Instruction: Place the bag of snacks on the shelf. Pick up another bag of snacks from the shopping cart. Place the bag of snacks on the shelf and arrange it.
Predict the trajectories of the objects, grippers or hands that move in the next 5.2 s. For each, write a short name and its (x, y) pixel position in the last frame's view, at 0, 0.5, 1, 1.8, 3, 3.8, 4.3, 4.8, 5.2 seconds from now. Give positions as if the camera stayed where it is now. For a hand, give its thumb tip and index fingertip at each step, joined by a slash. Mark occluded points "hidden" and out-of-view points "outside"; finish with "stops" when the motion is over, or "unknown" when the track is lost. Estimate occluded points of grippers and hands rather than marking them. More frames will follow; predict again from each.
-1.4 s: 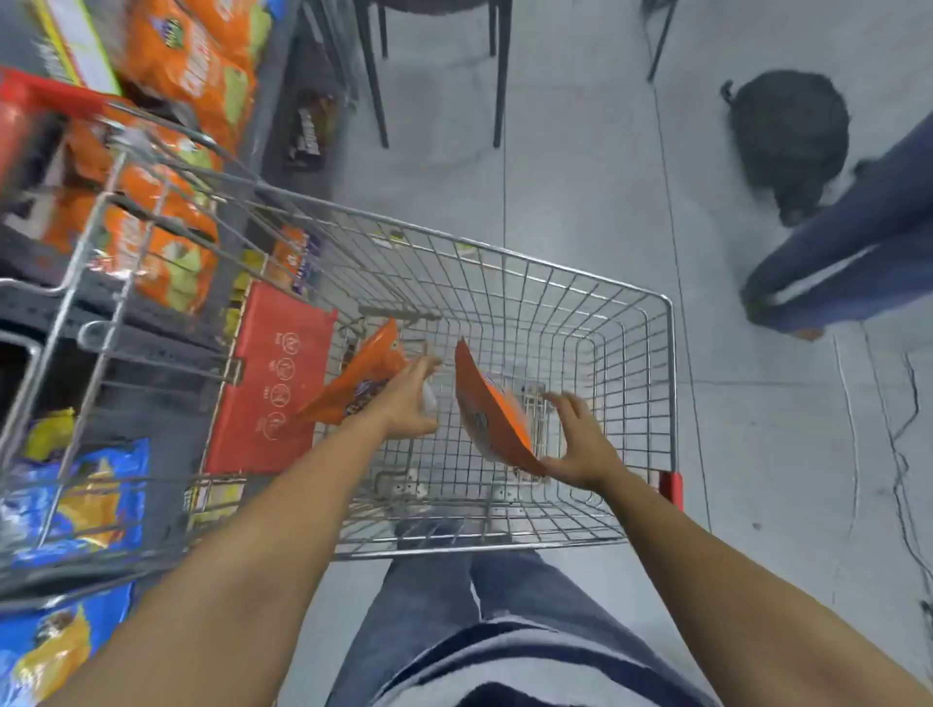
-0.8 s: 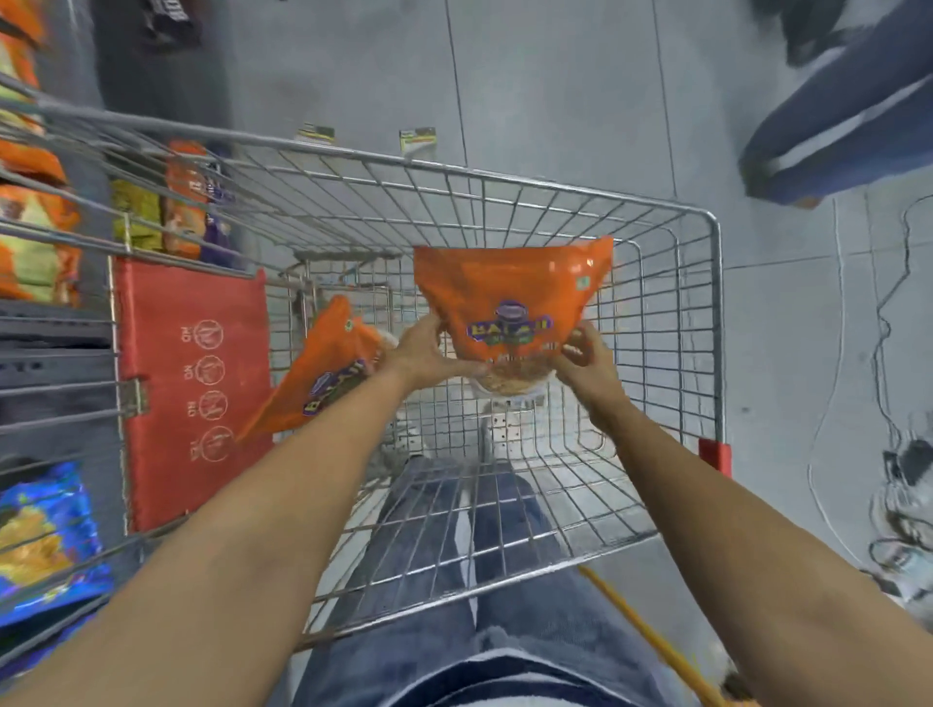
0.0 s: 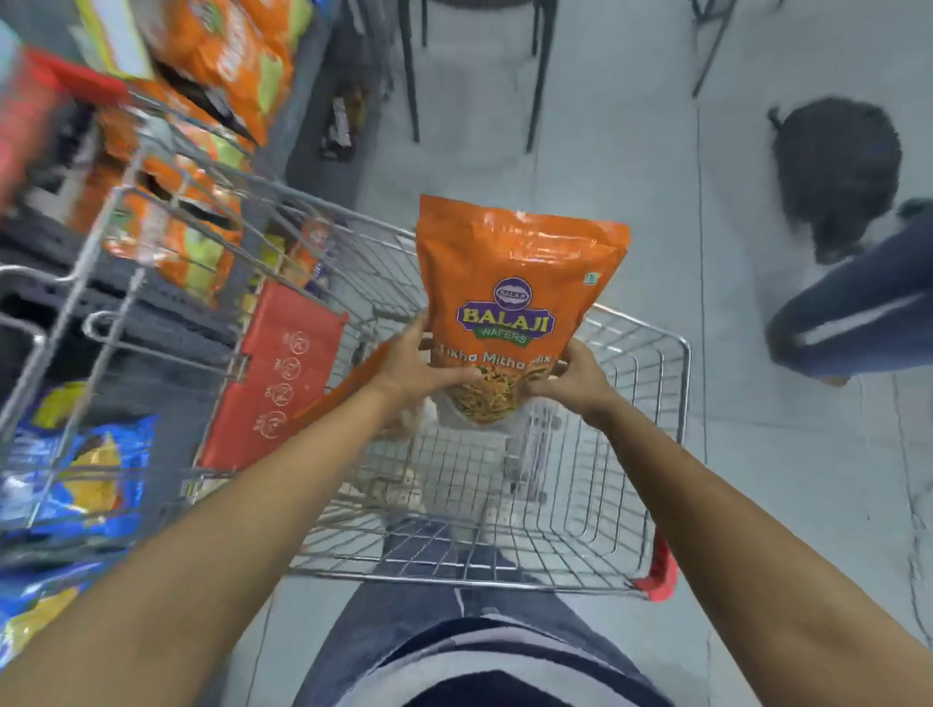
orange Balaji Tikha Mitha Mix bag: (506, 313) (50, 161) hidden hidden hidden hidden hidden hidden hidden
orange Balaji Tikha Mitha Mix bag: (354, 385) (354, 385) (354, 385) (354, 385) (354, 385) (378, 398) (356, 389) (28, 296) hidden
left hand: (481, 373)/(453, 312) (139, 332)/outside unknown
right hand: (517, 391)/(526, 344) (261, 306)/(223, 208) unknown

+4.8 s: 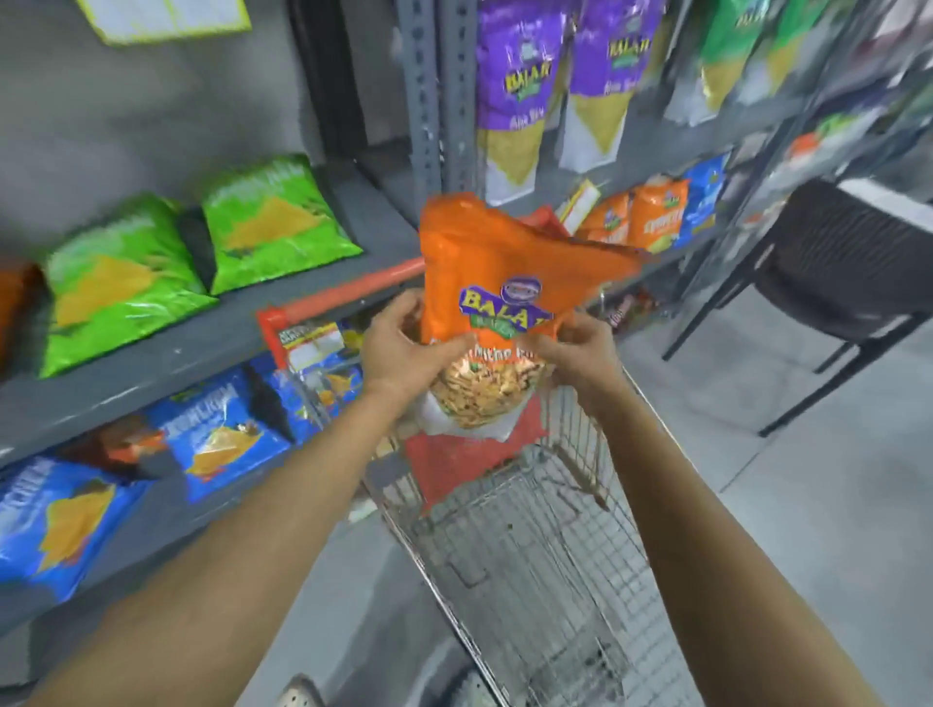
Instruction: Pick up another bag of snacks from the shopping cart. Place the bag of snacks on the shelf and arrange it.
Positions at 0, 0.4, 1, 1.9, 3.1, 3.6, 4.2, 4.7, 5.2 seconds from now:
orange Balaji Tikha Mitha Mix bag: (500, 316) (233, 116) hidden hidden hidden hidden hidden hidden hidden
left hand: (476, 338)/(448, 308) (223, 165)/(166, 141) unknown
right hand: (517, 343)/(526, 340) (310, 167)/(329, 158) unknown

